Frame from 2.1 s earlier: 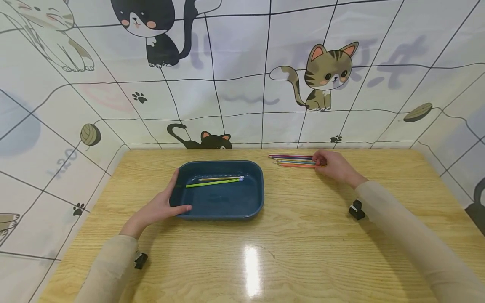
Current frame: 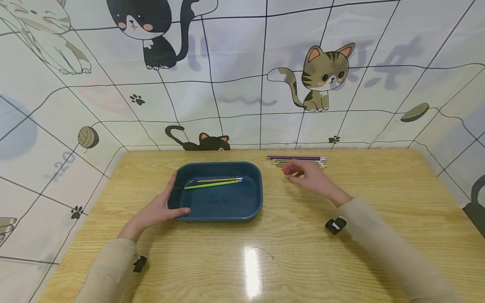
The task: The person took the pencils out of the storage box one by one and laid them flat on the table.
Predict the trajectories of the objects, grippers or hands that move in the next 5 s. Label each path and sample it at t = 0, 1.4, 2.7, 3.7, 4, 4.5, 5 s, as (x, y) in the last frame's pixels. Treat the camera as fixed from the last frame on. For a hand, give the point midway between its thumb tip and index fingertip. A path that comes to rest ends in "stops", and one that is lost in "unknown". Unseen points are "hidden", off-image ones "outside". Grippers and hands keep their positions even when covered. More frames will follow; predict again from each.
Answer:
lime green pencil: (213, 184) (213, 184) (214, 186) (215, 189) (215, 187) (214, 181) (221, 178)
right hand: (287, 175) (242, 179) (222, 188) (222, 191) (221, 189) (221, 181) (230, 177)

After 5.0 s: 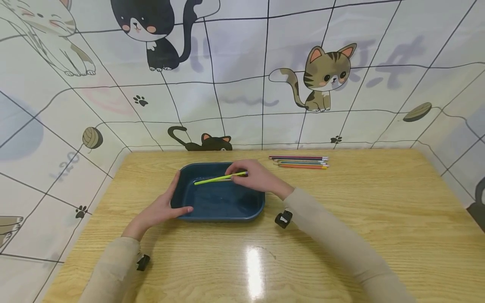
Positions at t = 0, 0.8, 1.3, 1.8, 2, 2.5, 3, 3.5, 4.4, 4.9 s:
lime green pencil: (223, 178) (254, 175) (275, 169) (296, 165) (299, 167) (299, 171) (297, 170) (298, 168) (303, 169) (303, 169)
right hand: (232, 177) (265, 175) (287, 169) (309, 167) (312, 168) (315, 171) (316, 171) (315, 170) (316, 167) (309, 166)

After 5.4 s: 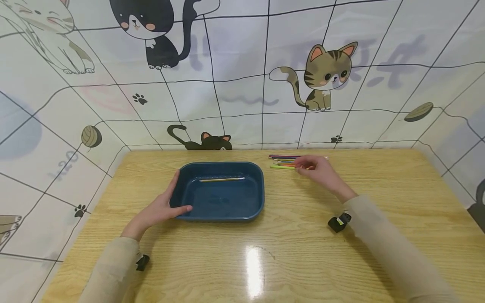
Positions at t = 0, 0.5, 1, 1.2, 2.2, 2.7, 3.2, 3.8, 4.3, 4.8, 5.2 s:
yellow and black pencil: (221, 179) (221, 179) (221, 179) (221, 179) (221, 179) (224, 186) (224, 187) (221, 185) (230, 187) (248, 189) (267, 188)
right hand: (297, 167) (278, 169) (253, 171) (244, 176) (228, 183) (228, 189) (228, 189) (226, 187) (237, 189) (257, 190) (276, 189)

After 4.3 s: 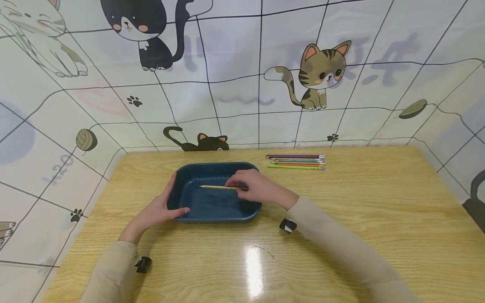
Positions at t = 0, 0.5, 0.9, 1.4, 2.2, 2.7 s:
yellow and black pencil: (227, 188) (245, 189) (264, 188) (293, 186) (298, 171) (298, 170)
right hand: (234, 189) (254, 190) (273, 189) (297, 187) (305, 171) (306, 169)

